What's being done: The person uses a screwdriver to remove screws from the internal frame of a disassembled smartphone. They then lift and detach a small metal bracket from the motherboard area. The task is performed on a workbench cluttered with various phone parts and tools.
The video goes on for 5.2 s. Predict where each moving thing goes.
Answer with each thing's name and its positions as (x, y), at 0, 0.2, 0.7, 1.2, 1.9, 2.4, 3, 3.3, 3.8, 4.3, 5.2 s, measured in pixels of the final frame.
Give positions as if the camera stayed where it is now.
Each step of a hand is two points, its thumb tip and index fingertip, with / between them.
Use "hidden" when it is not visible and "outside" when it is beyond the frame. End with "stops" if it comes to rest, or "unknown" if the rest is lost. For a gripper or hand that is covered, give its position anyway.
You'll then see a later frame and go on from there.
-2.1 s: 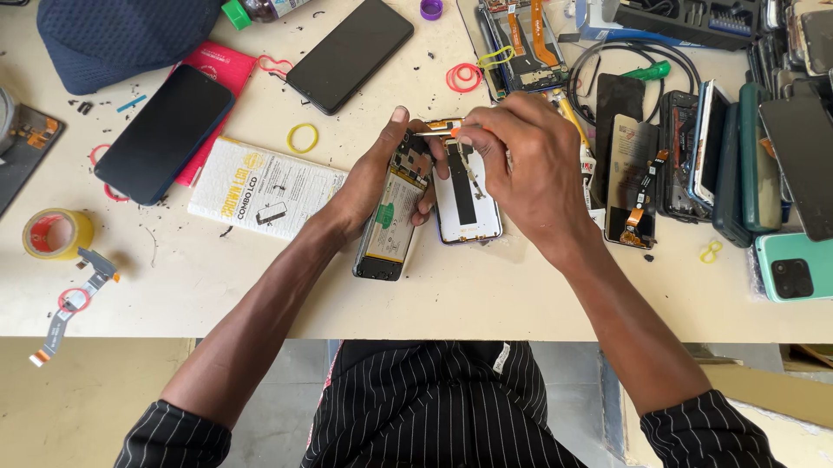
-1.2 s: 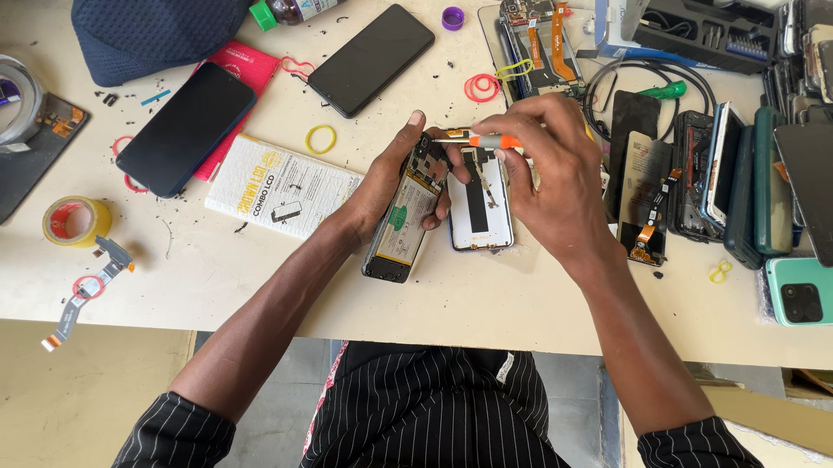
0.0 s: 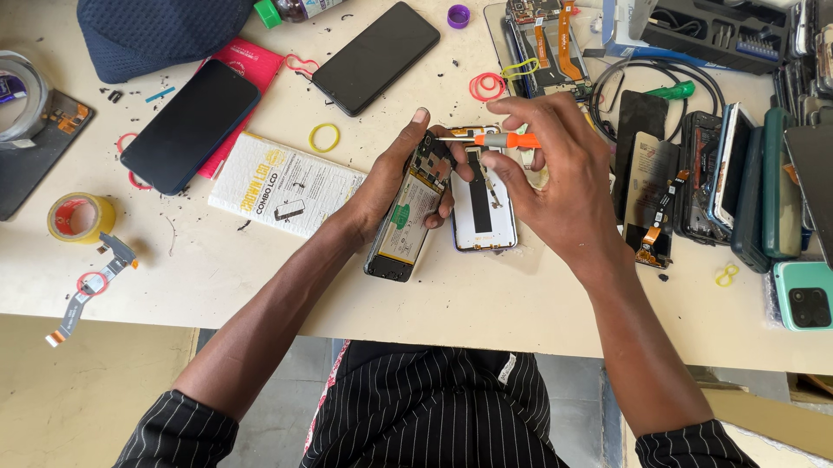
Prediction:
orange and grey screwdriver: (493, 139) (492, 143) (489, 156) (494, 149) (522, 151) (542, 145) (506, 134) (488, 138) stops
left hand: (418, 112)/(456, 165) (419, 111)/(455, 164) (420, 110)/(460, 159) (422, 107)/(458, 162) (427, 112)/(471, 128) (432, 119)/(478, 158) (422, 111)/(478, 151) (420, 109)/(477, 158) (420, 111)/(462, 177) stops
right hand: (484, 153)/(493, 110) (501, 137)/(495, 108) (495, 157)/(486, 138) (491, 162)/(486, 138) (524, 167)/(514, 139) (532, 162)/(530, 130) (504, 141)/(505, 124) (494, 145)/(486, 129) (484, 148)/(485, 129) (496, 147)/(479, 125) (498, 140)/(500, 93)

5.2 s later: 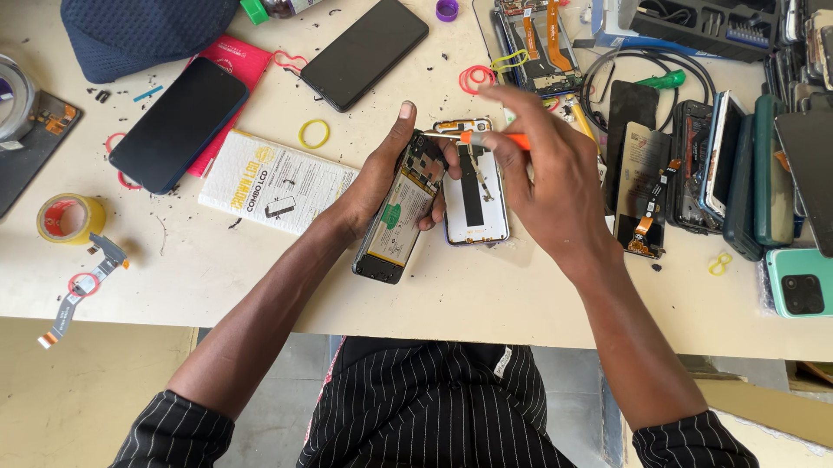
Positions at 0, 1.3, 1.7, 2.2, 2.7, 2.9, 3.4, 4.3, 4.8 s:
opened smartphone with exposed battery: (400, 209) (399, 208) (398, 207) (389, 215) (419, 210) (409, 210) (407, 200) (401, 207) (401, 207)
orange and grey screwdriver: (479, 138) (482, 135) (492, 134) (518, 138) (514, 145) (515, 143) (508, 121) (480, 147) (479, 150)
left hand: (402, 104)/(449, 171) (402, 103)/(452, 172) (406, 103)/(449, 170) (477, 138)/(460, 141) (475, 168)/(454, 138) (471, 139)/(463, 127) (410, 101)/(470, 141) (421, 105)/(451, 149) (419, 110)/(451, 151)
right hand: (488, 135)/(489, 88) (489, 146)/(481, 107) (501, 146)/(487, 119) (522, 149)/(511, 127) (526, 156)/(504, 137) (526, 152)/(508, 133) (512, 125)/(513, 114) (492, 144)/(488, 136) (493, 135)/(484, 122)

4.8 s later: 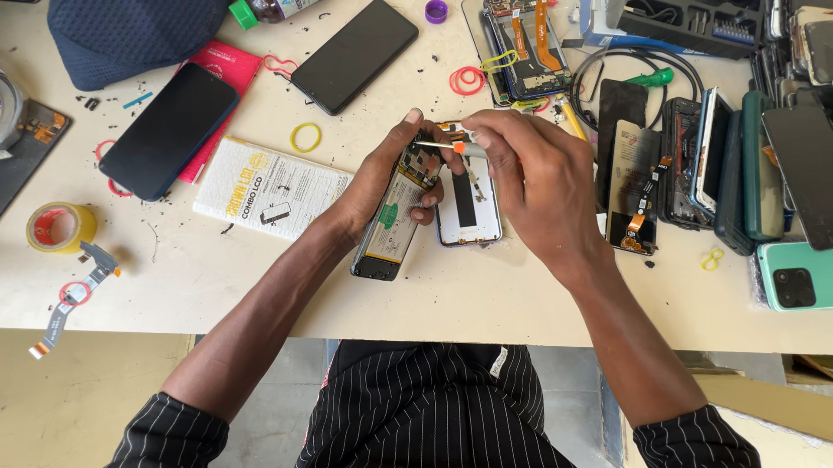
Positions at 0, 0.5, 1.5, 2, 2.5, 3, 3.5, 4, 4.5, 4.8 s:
opened smartphone with exposed battery: (396, 208) (398, 208) (396, 207) (396, 205) (402, 199) (399, 193) (415, 205) stops
orange and grey screwdriver: (471, 149) (468, 148) (469, 147) (474, 147) (502, 141) (527, 130) (513, 152) (518, 186) stops
small black motherboard bracket: (422, 153) (423, 151) (422, 148) (420, 147) (425, 135) (421, 132) (439, 144) stops
left hand: (411, 111)/(444, 151) (402, 104)/(444, 152) (397, 103)/(445, 147) (399, 101)/(446, 149) (396, 100)/(462, 123) (385, 97)/(452, 127) (404, 106)/(464, 136) (402, 110)/(454, 140) stops
right hand: (485, 134)/(475, 122) (480, 132)/(472, 114) (480, 138)/(478, 116) (465, 163)/(473, 127) (510, 157)/(491, 136) (524, 138)/(525, 115) (510, 155)/(515, 140) (460, 167)/(462, 140) (463, 161)/(468, 140) (468, 160)/(470, 140)

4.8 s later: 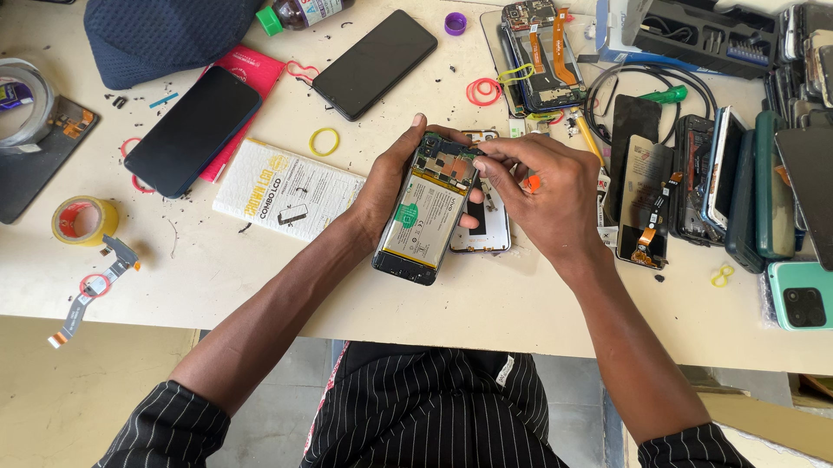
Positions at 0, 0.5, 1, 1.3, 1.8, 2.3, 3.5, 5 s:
opened smartphone with exposed battery: (426, 209) (419, 208) (405, 194) (406, 196) (412, 198) (410, 197) (423, 205) (429, 212)
small black motherboard bracket: (452, 152) (473, 156) (475, 153) (468, 159) (478, 155) (481, 137) (483, 198) (483, 198)
left hand: (417, 113)/(465, 145) (412, 111)/(461, 143) (385, 102)/(439, 128) (390, 103)/(442, 132) (396, 103)/(448, 134) (394, 104)/(446, 134) (404, 107)/(462, 135) (411, 113)/(473, 141)
right hand: (482, 165)/(484, 146) (508, 158)/(501, 146) (512, 154)/(505, 146) (504, 156)/(497, 149) (509, 150)/(503, 149) (514, 153)/(513, 142) (500, 158)/(493, 151) (483, 169)/(487, 149)

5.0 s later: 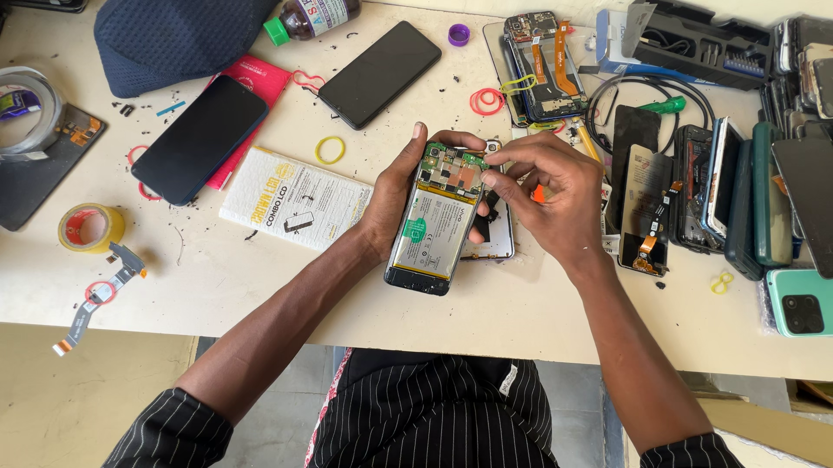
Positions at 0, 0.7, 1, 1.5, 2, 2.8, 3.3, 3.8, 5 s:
opened smartphone with exposed battery: (435, 218) (432, 220) (433, 219) (434, 197) (474, 199) (449, 227) (425, 213) (426, 211) (433, 203)
orange and grey screwdriver: (538, 194) (538, 194) (538, 194) hidden hidden (530, 185) (529, 161) (539, 141) (526, 155)
left hand: (418, 121)/(479, 149) (419, 123)/(481, 148) (422, 124)/(481, 150) (382, 120)/(427, 119) (341, 102)/(432, 93) (463, 196)/(493, 146) (400, 120)/(473, 134) (401, 118)/(482, 140) (419, 123)/(484, 134)
right hand: (488, 177)/(492, 157) (483, 175)/(486, 164) (487, 176)/(488, 166) (484, 166)/(482, 138) (520, 165)/(532, 113) (526, 177)/(530, 154) (526, 168)/(527, 145) (531, 146)/(535, 130) (534, 145)/(529, 141)

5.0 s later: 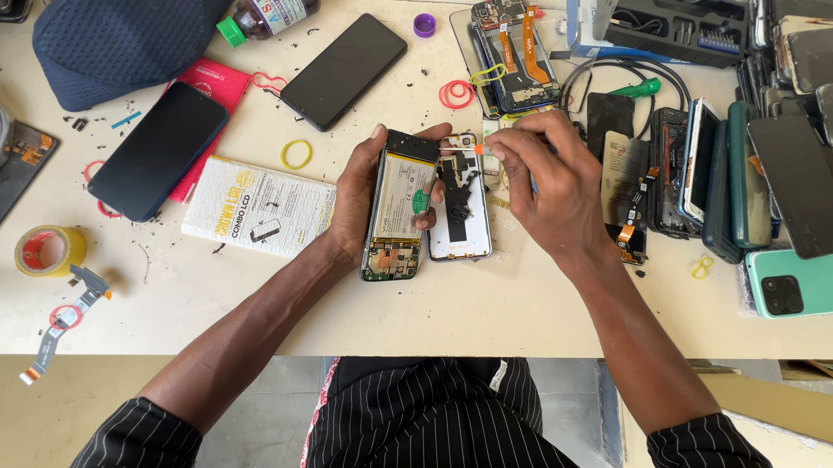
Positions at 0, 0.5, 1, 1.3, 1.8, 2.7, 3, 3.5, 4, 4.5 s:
opened smartphone with exposed battery: (400, 205) (392, 205) (389, 200) stops
orange and grey screwdriver: (492, 151) (488, 154) (487, 150) (486, 149) (489, 149) (488, 150) (492, 148) (495, 152) (513, 143) (489, 157)
left hand: (377, 124)/(450, 131) (380, 128)/(444, 131) (376, 121)/(444, 127) (371, 118)/(441, 128) (371, 119)/(441, 128) (371, 119)/(441, 128) (368, 117)/(440, 127) (374, 124)/(445, 148) (388, 130)/(453, 162) (374, 122)/(447, 152)
right hand: (498, 141)/(493, 137) (493, 154)/(488, 147) (497, 139)/(491, 115) (498, 143)/(499, 111) (494, 144)/(491, 113) (493, 146)/(488, 123) (505, 155)/(485, 136) (498, 163)/(489, 143) (515, 144)/(510, 129) (494, 162)/(487, 151)

